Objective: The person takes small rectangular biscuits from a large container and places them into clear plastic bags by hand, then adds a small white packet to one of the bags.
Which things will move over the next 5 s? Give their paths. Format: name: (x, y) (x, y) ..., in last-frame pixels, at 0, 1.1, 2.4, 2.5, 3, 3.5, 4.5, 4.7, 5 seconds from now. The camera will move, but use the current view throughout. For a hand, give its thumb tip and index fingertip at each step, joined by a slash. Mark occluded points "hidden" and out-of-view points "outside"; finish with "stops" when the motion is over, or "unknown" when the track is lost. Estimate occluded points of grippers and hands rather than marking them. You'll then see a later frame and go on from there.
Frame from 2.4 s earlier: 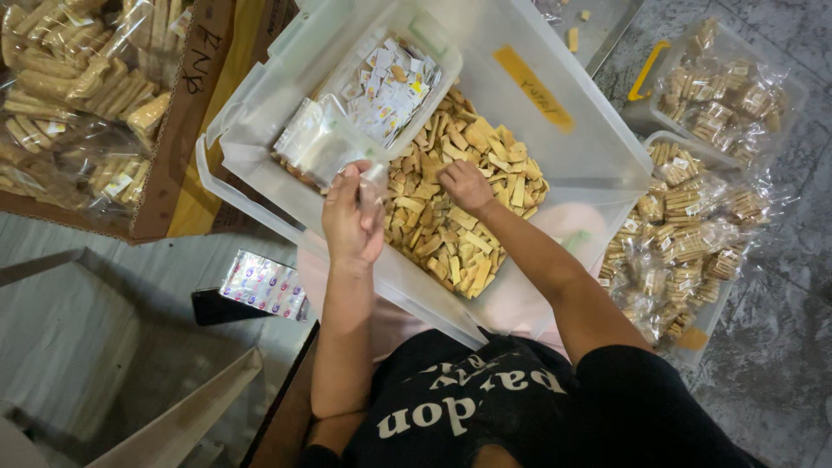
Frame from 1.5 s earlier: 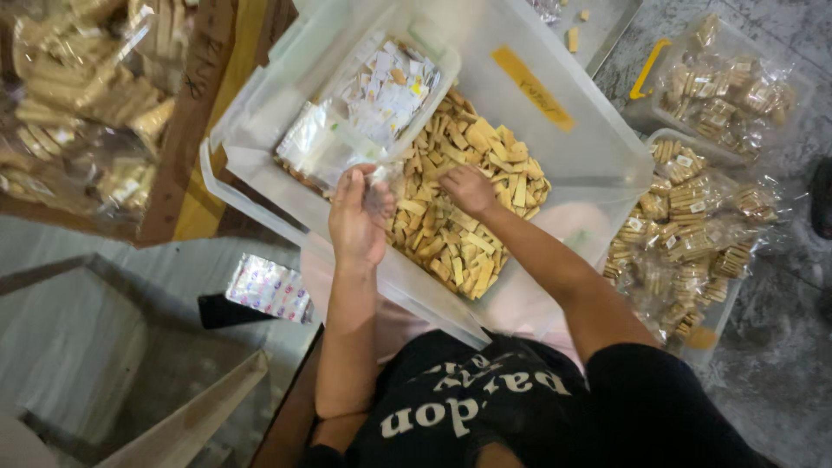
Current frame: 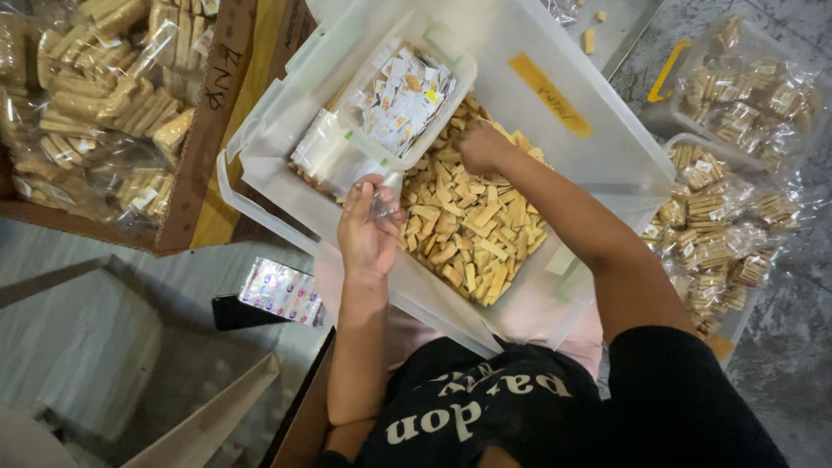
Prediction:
clear plastic bag: (383, 199) (388, 200) (389, 196) (389, 196) (409, 201) (429, 189) (466, 213) (466, 211) (469, 203)
handful of rectangular biscuits: hidden hidden hidden hidden hidden (489, 229) (482, 240) (479, 238) (474, 217)
left hand: (363, 186)/(374, 180) (367, 186)/(377, 182) (369, 186)/(379, 180) (370, 186)/(379, 180) (385, 184)/(398, 174) (410, 188)/(419, 173) (470, 218)/(469, 203) (472, 218)/(473, 202) (495, 235)/(495, 219)
right hand: (467, 158)/(457, 150) (459, 159)/(446, 146) (424, 166)/(428, 163) (420, 169)/(426, 168) (424, 245)/(426, 242) (475, 243)/(496, 206) (466, 253)/(492, 212) (468, 263)/(493, 215) (487, 246)/(511, 214)

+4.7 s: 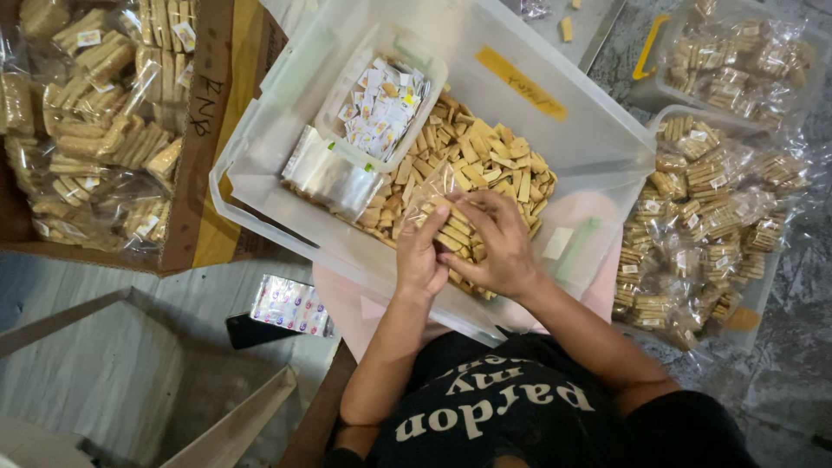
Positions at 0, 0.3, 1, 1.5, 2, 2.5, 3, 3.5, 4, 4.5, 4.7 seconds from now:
clear plastic bag: (437, 204) (440, 196) (448, 209) (452, 219) (450, 236) (407, 224) (407, 221) (416, 218) (420, 222) (434, 221) (437, 219)
handful of rectangular biscuits: (451, 229) (447, 209) (442, 217) (434, 219) (435, 230) (380, 221) (379, 224) (392, 220) (403, 223) (419, 228) (419, 228)
narrow rectangular biscuit: hidden hidden hidden hidden hidden hidden hidden (477, 225) (435, 204) (416, 196) (419, 191)
left hand: (445, 210)/(446, 194) (471, 224)/(471, 209) (477, 231)/(470, 201) (443, 214)/(457, 201) (422, 217)/(441, 203) (385, 204)/(384, 187) (375, 200)/(379, 185) (379, 203)/(387, 182) (398, 207)/(410, 187) (414, 208)/(427, 192) (420, 207)/(432, 192)
right hand: (445, 255)/(461, 204) (462, 236)/(478, 201) (466, 260)/(472, 206) (453, 257)/(462, 208) (451, 264)/(466, 213) (447, 207)/(438, 186) (476, 185)/(477, 176) (491, 222)/(491, 215) (443, 225)/(454, 215) (440, 204)/(443, 191) (444, 201)/(455, 189)

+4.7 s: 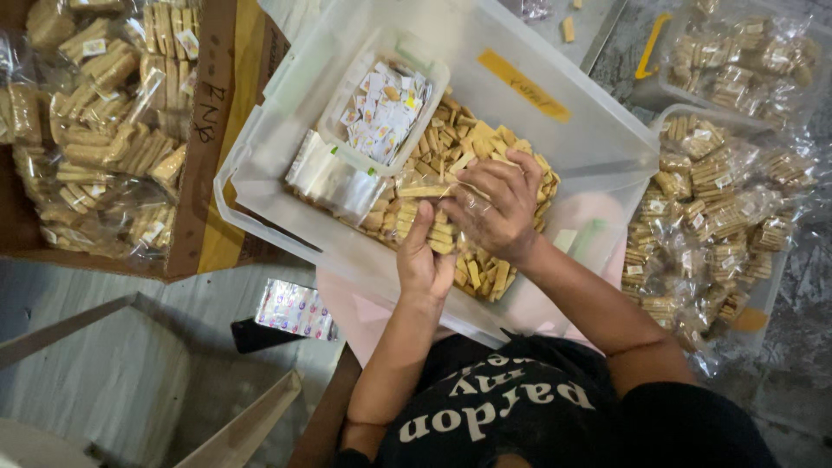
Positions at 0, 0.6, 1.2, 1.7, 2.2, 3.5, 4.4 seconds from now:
clear plastic bag: (439, 218) (483, 262) (483, 256) (464, 250) (457, 235) (456, 213) (440, 204)
handful of rectangular biscuits: (422, 227) (474, 280) (468, 269) (456, 261) (444, 250) (428, 233) (421, 224)
narrow rectangular biscuit: (421, 191) (460, 245) (453, 225) (442, 217) (431, 202) (406, 189) (388, 190)
left hand: (423, 207)/(434, 192) (469, 263)/(475, 201) (459, 234)/(465, 194) (448, 221)/(460, 190) (438, 207)/(421, 156) (409, 195)/(401, 143) (400, 195)/(380, 144)
right hand: (446, 201)/(457, 188) (488, 252)/(498, 242) (475, 233)/(491, 227) (481, 255)/(472, 236) (451, 235)/(438, 210) (536, 189)/(539, 174) (482, 163)/(482, 159)

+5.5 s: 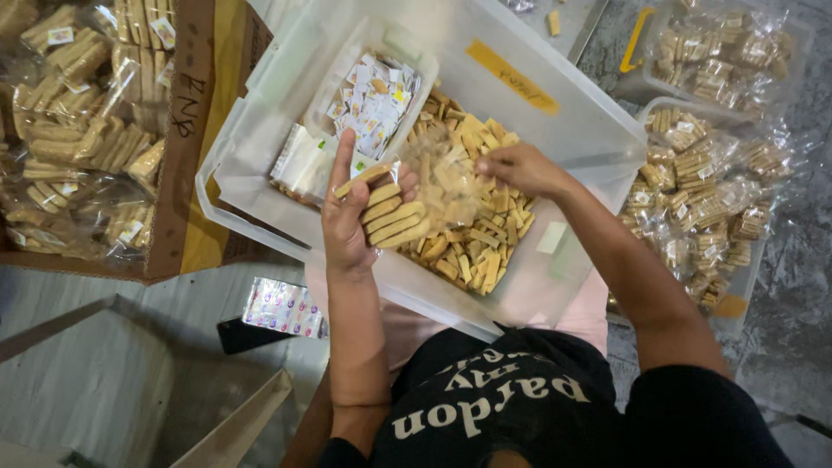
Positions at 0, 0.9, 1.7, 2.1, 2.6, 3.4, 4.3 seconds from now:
clear plastic bag: (419, 195) (426, 192) (439, 215) (449, 230) (451, 238) (450, 237) (424, 220)
handful of rectangular biscuits: (393, 217) (400, 217) (412, 229) (430, 241) (432, 248) (437, 251) (425, 240)
narrow rectangular biscuit: (363, 181) (369, 178) (387, 190) (409, 200) (411, 204) (418, 207) (379, 212)
rectangular biscuit: hidden hidden (517, 188) (453, 210) (444, 217) (429, 221) (389, 221)
left hand: (360, 185)/(349, 132) (368, 183)/(345, 133) (384, 195)/(374, 137) (412, 205)/(391, 143) (423, 225)/(396, 144) (439, 238)/(417, 149) (407, 225)/(394, 177)
right hand: (491, 164)/(484, 159) (500, 193)/(504, 179) (530, 195)/(533, 173) (463, 224)/(471, 198) (477, 226)/(470, 213) (475, 220)/(471, 211) (484, 142)/(491, 142)

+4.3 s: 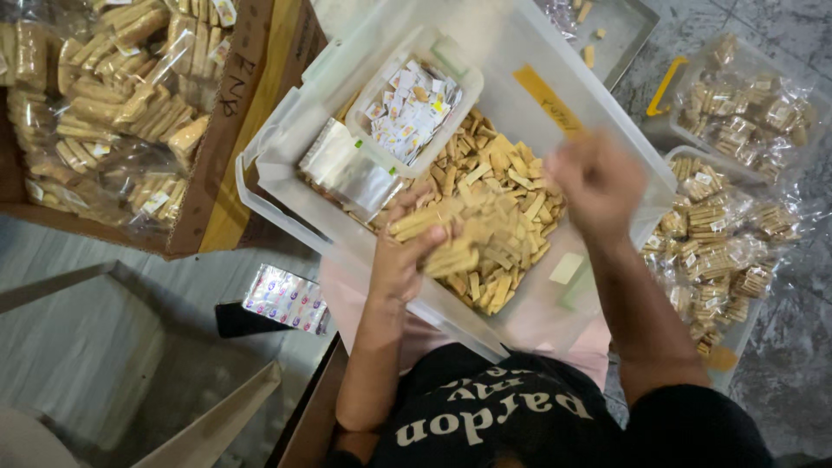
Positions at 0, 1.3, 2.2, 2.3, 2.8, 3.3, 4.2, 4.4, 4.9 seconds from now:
clear plastic bag: (455, 234) (465, 239) (512, 264) (514, 264) (722, 209) stops
handful of rectangular biscuits: (446, 252) (456, 254) (469, 275) (477, 277) (715, 213) stops
narrow rectangular biscuit: (419, 221) (440, 213) (466, 238) (473, 244) hidden hidden hidden hidden hidden
rectangular biscuit: (426, 231) (446, 227) (469, 253) (476, 260) hidden hidden hidden hidden hidden
small white packet: hidden (481, 237) (667, 269) (686, 272) (774, 287) hidden hidden hidden hidden
clear plastic bag: hidden hidden hidden hidden hidden hidden (431, 229) (442, 233) (398, 217)
left hand: (446, 238)/(436, 189) (446, 225)/(434, 193) (493, 271)/(458, 200) (498, 272)/(464, 206) (464, 258)/(457, 229) (508, 289)/(508, 276) (429, 257)/(411, 224) (445, 255)/(452, 237) (411, 233)/(423, 233)
right hand: (532, 168)/(539, 169) (498, 231)/(496, 222) (533, 281)/(520, 275) (531, 287)/(517, 283) (691, 323)/(680, 315) (474, 265)/(469, 258) (448, 248)/(451, 242) (465, 250)/(482, 200) (503, 156)/(505, 147)

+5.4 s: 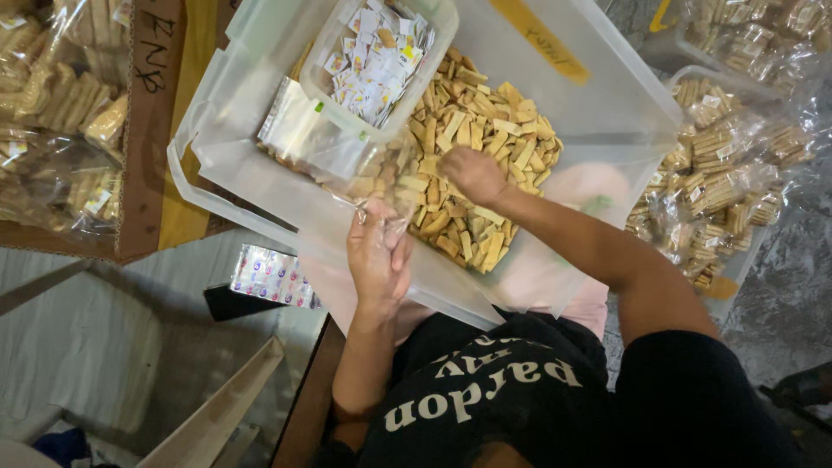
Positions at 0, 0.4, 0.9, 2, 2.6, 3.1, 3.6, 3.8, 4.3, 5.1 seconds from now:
clear plastic bag: (370, 192) (348, 177) (342, 195) (341, 190) (342, 188) (345, 186) (346, 187) (346, 185) (342, 185) (350, 173)
left hand: (372, 208)/(383, 208) (372, 203)/(385, 188) (366, 202)/(382, 194) (369, 199)/(381, 191) (367, 201)/(381, 192) (369, 201)/(382, 192) (369, 201)/(383, 193) (369, 201)/(383, 192) (367, 200)/(382, 190) (376, 196)/(390, 185)
right hand: (446, 168)/(441, 158) (452, 193)/(445, 183) (454, 187)/(445, 176) (413, 206)/(419, 197) (417, 228)/(420, 228) (457, 160)/(461, 144) (451, 159)/(463, 133) (449, 159)/(460, 132) (449, 169)/(449, 139) (437, 218)/(436, 200)

